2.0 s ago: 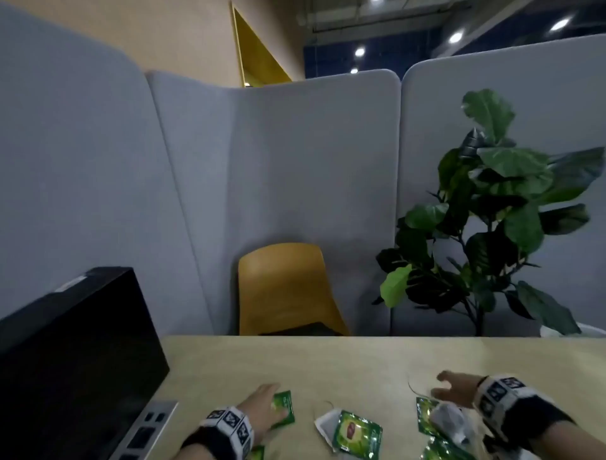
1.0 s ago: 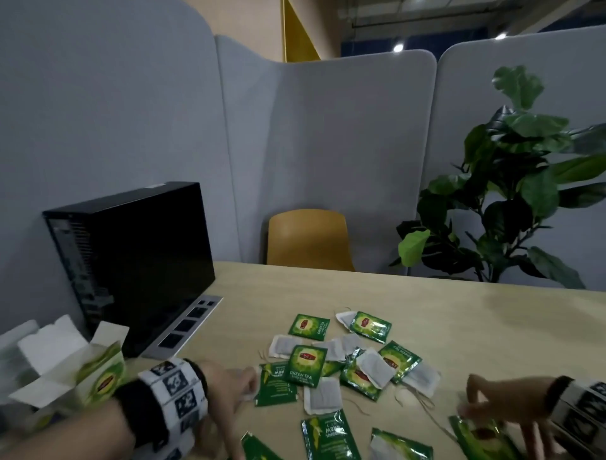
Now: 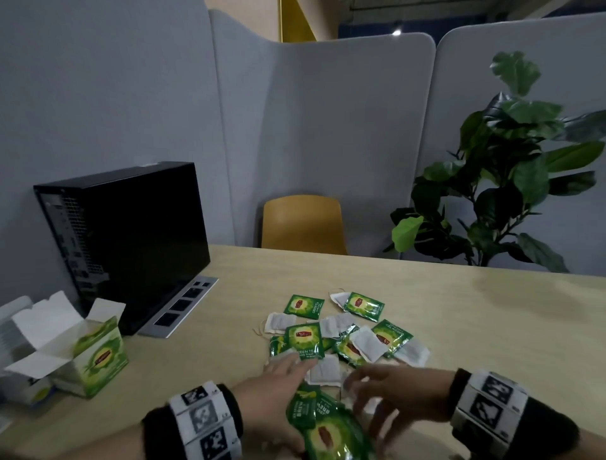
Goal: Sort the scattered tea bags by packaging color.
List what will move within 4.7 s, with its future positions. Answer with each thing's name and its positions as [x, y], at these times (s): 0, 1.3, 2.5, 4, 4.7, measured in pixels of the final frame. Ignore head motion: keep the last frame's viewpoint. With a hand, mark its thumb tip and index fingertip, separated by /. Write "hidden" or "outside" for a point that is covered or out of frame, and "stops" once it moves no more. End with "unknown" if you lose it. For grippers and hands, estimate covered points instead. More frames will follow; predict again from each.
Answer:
green tea packet: [304, 306] [318, 323] [293, 290] [216, 245] [204, 245]
green tea packet: [305, 340] [306, 355] [301, 323] [238, 263] [228, 263]
green tea packet: [364, 306] [358, 327] [351, 310] [270, 294] [266, 289]
green tea packet: [308, 406] [313, 392] stops
white tea bag: [282, 360] [280, 384] stops
white tea bag: [367, 403] [359, 389] stops
left hand: [310, 448]/[321, 354] [315, 341]/[329, 305] [295, 317]/[291, 306] [226, 256]/[231, 254] [218, 258]/[216, 256]
right hand: [353, 390]/[346, 392] [352, 326]/[351, 308] [347, 312]/[345, 311] [265, 298]/[264, 286] [255, 292]/[258, 287]

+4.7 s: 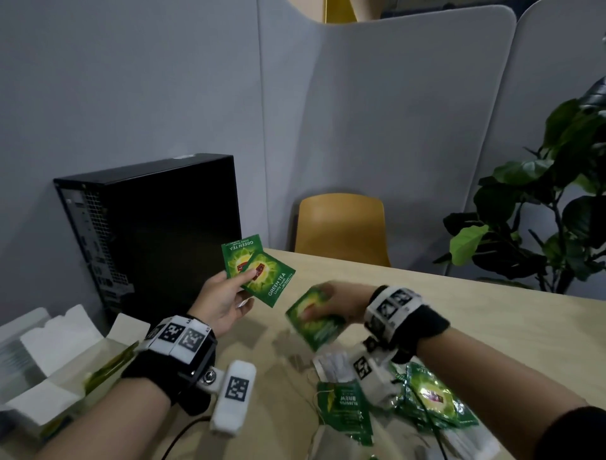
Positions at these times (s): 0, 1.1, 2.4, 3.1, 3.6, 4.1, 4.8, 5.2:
green tea packet: [241, 254] [277, 284] stops
green tea packet: [268, 278] hidden [281, 295] stops
green tea packet: [315, 318] [344, 272] [288, 312] stops
green tea packet: [345, 410] [345, 410] [345, 410] [345, 410] [362, 443] [349, 384] [334, 336] [323, 402]
white tea bag: [334, 366] hidden [401, 341] [408, 358] [416, 352] [420, 323] [400, 286] [413, 311]
white tea bag: [294, 348] [294, 348] [344, 343] [349, 401] [345, 407] [343, 345] [419, 338] [419, 338]
left hand: [257, 271]/[255, 269] [333, 282]/[324, 262] [340, 334]/[335, 324] [350, 415]/[354, 376] [353, 430]/[352, 388] [366, 369]/[363, 329] [336, 326]/[335, 309] [331, 391]/[341, 371]
right hand: [300, 318]/[302, 308] [340, 260]/[341, 263] [393, 333]/[385, 325] [400, 352]/[386, 337] [405, 350]/[400, 332] [409, 322]/[396, 311] [391, 278]/[397, 273] [405, 352]/[392, 332]

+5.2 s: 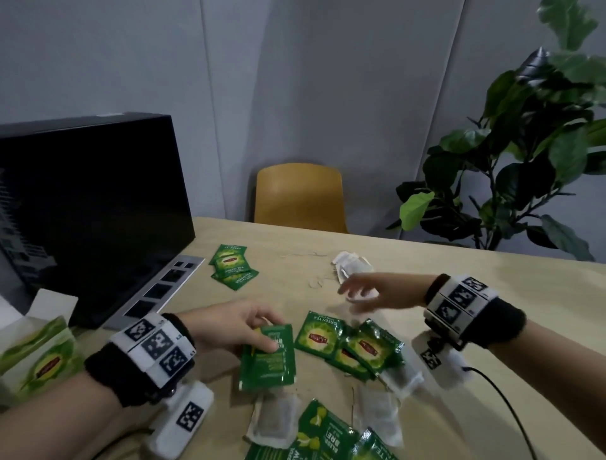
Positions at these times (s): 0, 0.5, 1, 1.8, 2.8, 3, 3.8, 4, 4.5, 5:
green tea packet: [267, 358] [275, 425] [284, 332] [303, 307] [259, 319] [244, 307] [219, 276] [230, 317] stops
green tea packet: [372, 345] [391, 346] [405, 371] [351, 280] [307, 277] [281, 266] [246, 258] [254, 281] stops
green tea packet: [270, 453] [270, 453] [270, 453] [270, 453] [270, 453] [270, 453] [270, 453] [270, 453] outside [324, 437]
green tea packet: [324, 431] [324, 431] [324, 431] [324, 431] [324, 431] [324, 431] [324, 431] [324, 431] [317, 451] [286, 414]
white tea bag: [401, 377] [401, 377] hidden hidden [334, 259] [337, 275] [346, 273] [378, 292] stops
white tea bag: [275, 418] [262, 445] [312, 304] [316, 273] hidden hidden hidden hidden hidden hidden
white tea bag: [377, 414] [377, 414] [377, 414] [377, 414] [377, 414] [377, 414] [377, 414] [377, 414] [377, 413] [393, 392]
left hand: [276, 347]/[286, 329] [277, 436]/[287, 395] [287, 306]/[291, 297] [306, 288]/[314, 275] [295, 283]/[296, 272] [270, 273]/[273, 263] [233, 260]/[231, 253] [232, 275]/[232, 259] outside/[334, 399] [284, 430]/[312, 394]
right hand: [348, 307]/[338, 290] [380, 349]/[373, 327] [392, 374]/[388, 351] [344, 281]/[336, 268] [322, 255]/[321, 252] [327, 263]/[328, 264] [336, 261]/[345, 258] [365, 268]/[373, 258] [382, 433]/[339, 389] [387, 410]/[364, 374]

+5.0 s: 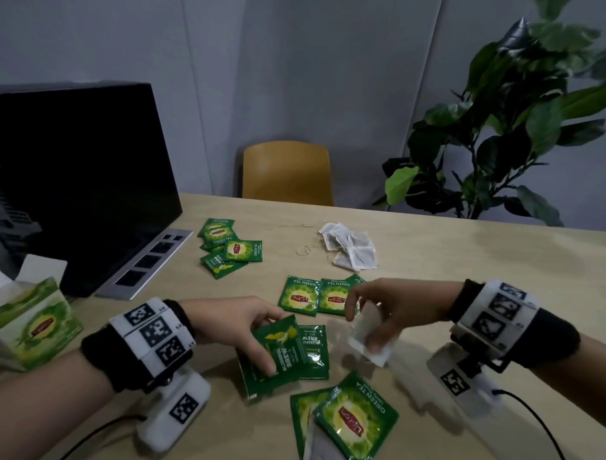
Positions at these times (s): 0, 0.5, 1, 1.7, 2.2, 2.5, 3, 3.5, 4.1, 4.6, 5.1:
green tea packet: [300, 296] [300, 296] [300, 296] [300, 296] [300, 296] [298, 294] [334, 386] [373, 437] [374, 429] [278, 235] [179, 222]
green tea packet: [334, 297] [334, 297] [334, 297] [334, 297] [338, 297] [343, 301] [366, 295] [363, 305] [365, 302] [362, 240] [278, 224]
green tea packet: [355, 283] [355, 283] [355, 283] [355, 283] [355, 283] [381, 302] [402, 320] [399, 337] [401, 333] [364, 265] [268, 237]
green tea packet: [305, 352] [297, 378] [310, 291] [252, 255] hidden hidden hidden hidden hidden hidden hidden
green tea packet: [275, 355] [313, 364] [291, 274] [237, 256] hidden hidden hidden hidden hidden hidden hidden
green tea packet: [355, 416] [366, 419] [334, 249] [247, 242] [239, 256] [234, 265] stops
green tea packet: [309, 412] [309, 412] [309, 412] [309, 412] [309, 412] [309, 412] [309, 412] [346, 407] [349, 401] [275, 245] [187, 217]
white tea bag: [372, 335] [371, 398] [366, 244] [339, 222] [357, 250] [357, 250] [357, 250] [357, 250] [357, 250] hidden hidden
white tea bag: [320, 444] [320, 444] [320, 444] [320, 444] [320, 444] [320, 444] [320, 444] [312, 452] [318, 443] [284, 261] [204, 231]
left hand: [273, 371]/[298, 341] [316, 381]/[322, 342] [294, 270]/[302, 257] [241, 240]/[244, 231] [293, 281]/[295, 242] [303, 314]/[312, 273] [325, 386]/[337, 365] [336, 449]/[352, 379] [344, 435]/[356, 386] [288, 259]/[292, 258] [207, 233]/[208, 233]
right hand: [367, 351]/[346, 321] [372, 418]/[341, 381] [353, 251]/[349, 243] [324, 216]/[337, 218] [335, 299]/[329, 273] [343, 318]/[332, 280] [364, 306]/[359, 287] [362, 316]/[356, 297] [362, 312]/[356, 293] [353, 244]/[359, 234] [275, 229]/[277, 224]

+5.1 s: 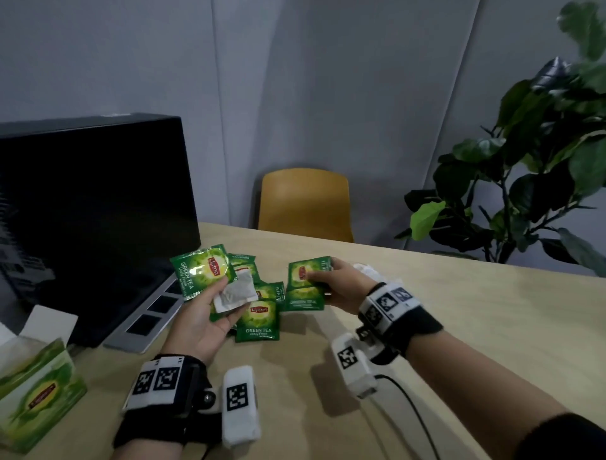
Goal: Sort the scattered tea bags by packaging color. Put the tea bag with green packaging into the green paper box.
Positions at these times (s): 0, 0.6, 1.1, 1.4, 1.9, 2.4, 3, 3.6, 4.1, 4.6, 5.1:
green Lipton paper box: [36, 391] [36, 391] [36, 391] [36, 391] [36, 391] [36, 391] [36, 391] [47, 386] [152, 263] [167, 255] [211, 287]
green tea packet: [203, 270] [245, 277] [306, 243] hidden hidden hidden hidden hidden hidden hidden hidden
green tea packet: [210, 261] [241, 285] [300, 261] hidden hidden hidden hidden hidden hidden hidden hidden
white tea bag: [235, 292] [268, 313] [263, 303] [255, 296] [359, 272] [372, 299] hidden hidden hidden hidden hidden
left hand: [230, 280]/[232, 279] [269, 301]/[268, 282] [259, 299]/[255, 273] [252, 292]/[252, 272] [311, 279]/[314, 257] [263, 343]/[277, 303] [182, 282]/[184, 240] [1, 309]/[10, 285] [155, 269]/[154, 245] [169, 255]/[169, 233] [211, 284]/[199, 282]
right hand: [303, 276]/[305, 269] [246, 273]/[252, 271] [306, 244]/[316, 236] [295, 251]/[284, 263] [359, 266]/[362, 259] [363, 306]/[351, 288] [224, 281]/[225, 293] [73, 356]/[83, 335] [214, 211]/[209, 213] [219, 321]/[214, 284] [273, 394]/[241, 347]

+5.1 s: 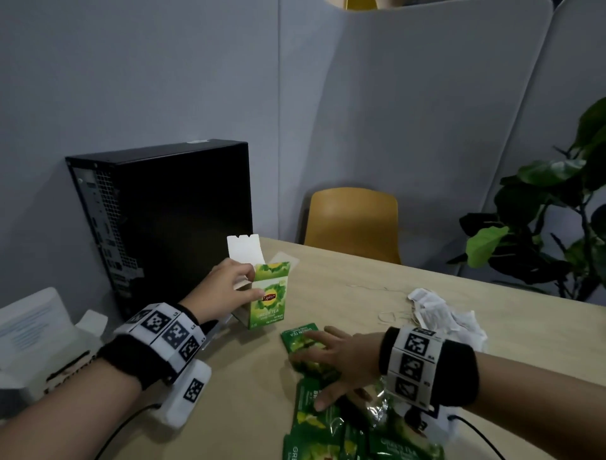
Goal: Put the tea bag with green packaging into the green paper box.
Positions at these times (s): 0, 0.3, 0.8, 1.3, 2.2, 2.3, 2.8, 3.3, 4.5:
green Lipton paper box: [263, 296] [289, 308] [306, 311] stops
left hand: [265, 293]/[254, 290] [290, 306]/[285, 292] [339, 336]/[337, 322] outside/[356, 437] [350, 305]/[372, 305] [366, 320]/[378, 318] [361, 330]/[363, 312] [374, 365]/[385, 338] [299, 304]/[295, 301]
right hand: [318, 407]/[288, 357] [354, 444]/[317, 394] [419, 335]/[417, 361] outside/[456, 418] [414, 314]/[408, 307] [387, 319]/[382, 309] [391, 325]/[388, 316] [342, 317]/[336, 310] [306, 276]/[300, 270]

